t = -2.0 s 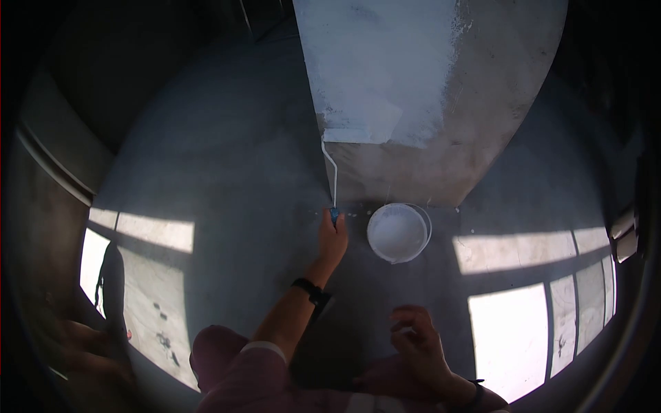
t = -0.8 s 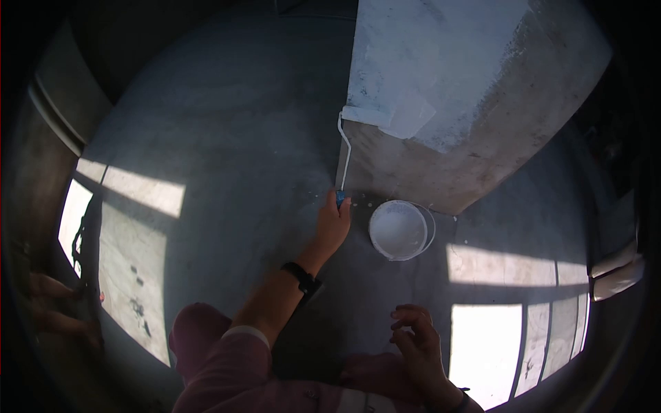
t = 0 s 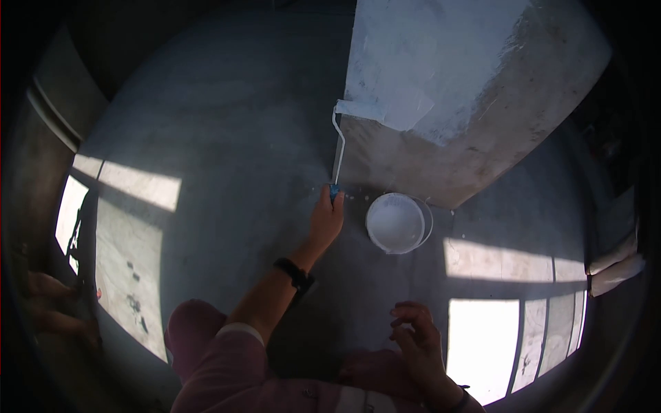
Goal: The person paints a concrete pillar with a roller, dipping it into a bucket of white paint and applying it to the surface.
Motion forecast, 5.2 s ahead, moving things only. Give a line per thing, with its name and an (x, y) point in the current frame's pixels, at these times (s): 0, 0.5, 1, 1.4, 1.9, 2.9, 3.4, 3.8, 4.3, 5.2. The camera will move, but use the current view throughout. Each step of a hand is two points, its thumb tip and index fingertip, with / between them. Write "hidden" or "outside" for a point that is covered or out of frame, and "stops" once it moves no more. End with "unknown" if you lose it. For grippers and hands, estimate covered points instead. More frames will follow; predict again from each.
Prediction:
small paint roller with blue handle: (343, 139) (339, 149) (337, 150) (335, 123) (331, 126) (328, 131) (326, 127) (333, 149) (348, 139) (343, 159)
left hand: (341, 192)/(335, 194) (337, 197)/(330, 197) (336, 197)/(330, 197) (335, 179)/(329, 182) (331, 183)/(326, 184) (330, 186)/(323, 185) (329, 183)/(323, 184) (333, 199)/(326, 198) (348, 194)/(341, 194) (341, 205)/(334, 205)

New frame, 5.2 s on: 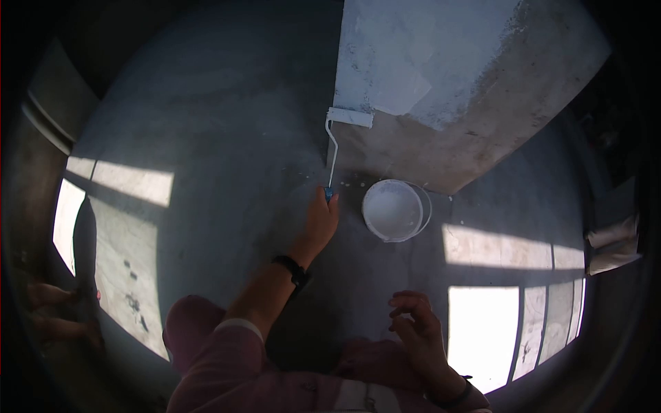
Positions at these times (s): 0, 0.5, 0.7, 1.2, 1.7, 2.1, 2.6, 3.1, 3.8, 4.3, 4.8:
small paint roller with blue handle: (337, 146) (341, 135) (337, 156) (346, 126) (364, 107) (349, 147) (387, 107) (437, 98) (351, 146) (366, 163) (381, 144)
left hand: (336, 193)/(328, 193) (340, 186)/(330, 181) (335, 201)/(327, 197) (343, 179)/(334, 174) (356, 168)/(346, 161) (343, 196)/(332, 193) (364, 162)/(352, 156) (382, 135)/(367, 128) (342, 194)/(330, 189) (367, 208)/(357, 207) (380, 196)/(369, 196)

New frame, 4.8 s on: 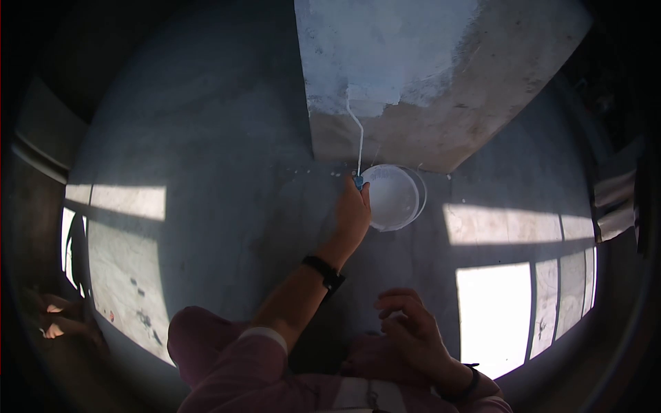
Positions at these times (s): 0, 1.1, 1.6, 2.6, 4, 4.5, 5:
small paint roller with blue handle: (362, 129) (362, 124) (344, 133) (324, 148) (311, 138) (311, 139) (315, 128)
left hand: (367, 185)/(356, 186) (363, 185)/(352, 185) (347, 188)/(336, 189) (330, 195)/(321, 197) (318, 186)/(310, 191) (318, 188)/(311, 195) (322, 184)/(313, 187)

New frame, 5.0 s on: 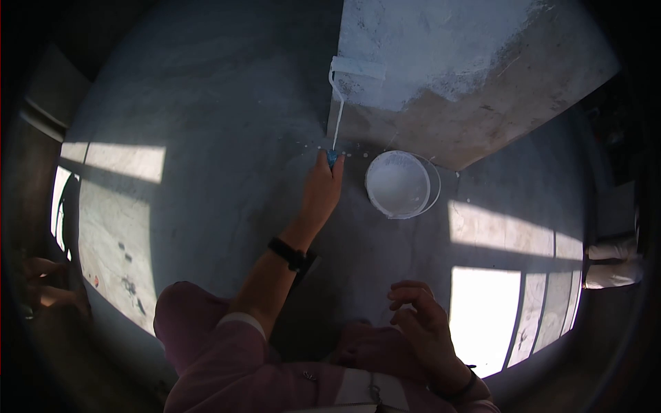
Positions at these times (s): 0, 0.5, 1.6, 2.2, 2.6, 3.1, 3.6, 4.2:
small paint roller with blue handle: (342, 101) (341, 132) (397, 91) (387, 52) (380, 59) (378, 60) (375, 61) (362, 76)
left hand: (341, 160)/(330, 162) (343, 183)/(333, 190) (357, 170)/(364, 196) (295, 180)/(302, 194) (280, 171)/(289, 184) (276, 166)/(283, 178) (273, 162)/(281, 173) (272, 160)/(282, 173)
right hand: (396, 315)/(392, 298) (397, 308)/(393, 288) (389, 168)/(374, 181) (368, 129)/(358, 143) (364, 130)/(354, 148) unknown

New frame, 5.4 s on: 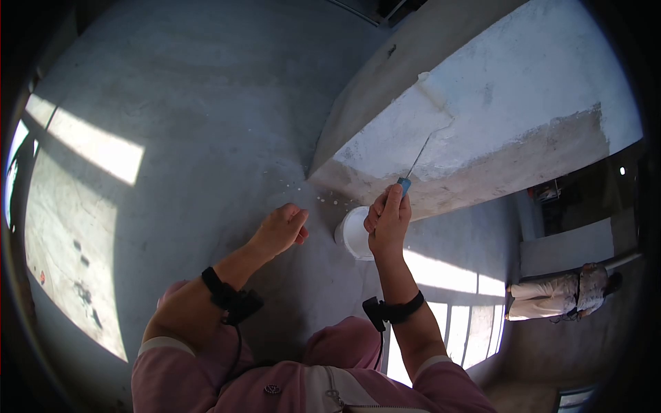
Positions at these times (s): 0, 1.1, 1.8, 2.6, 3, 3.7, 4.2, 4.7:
small paint roller with blue handle: (431, 134) (391, 163) (376, 173) (378, 171) (377, 168) (375, 172) (374, 175) (366, 182)
left hand: (306, 213)/(303, 220) (308, 212)/(305, 221) (309, 212)/(306, 221) (316, 219)/(313, 225) (357, 219)/(355, 207) (357, 220)/(357, 226) stops
right hand: (400, 184)/(386, 197) (379, 210)/(367, 221) (360, 213)/(351, 224) (356, 213)/(348, 225) (346, 214)/(341, 215) (343, 219)/(337, 220) stops

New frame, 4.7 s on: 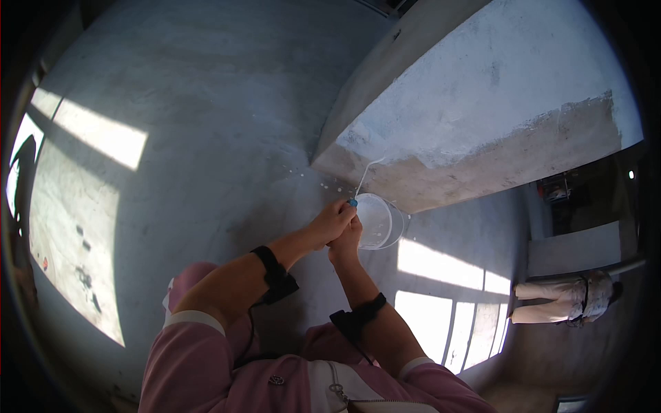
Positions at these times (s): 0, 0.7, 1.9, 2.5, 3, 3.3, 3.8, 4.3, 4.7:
small paint roller with blue handle: (368, 165) (356, 178) (335, 167) (339, 155) (368, 122) (337, 167) (364, 140) (325, 165) (349, 138)
left hand: (357, 208)/(357, 214) (349, 213)/(350, 220) (331, 205)/(321, 206) (329, 197)/(318, 195) (354, 172)/(342, 169) (325, 201)/(315, 199) (345, 183)/(333, 181) (311, 199)/(301, 196) (330, 180)/(319, 177)
right hand: (343, 206)/(337, 208) (339, 211)/(333, 216) (339, 256)/(341, 254) (371, 274)/(368, 263) (373, 281)/(370, 273) (373, 293)/(371, 284) (372, 295)/(369, 287) (368, 294)/(363, 288) (363, 291)/(356, 284)

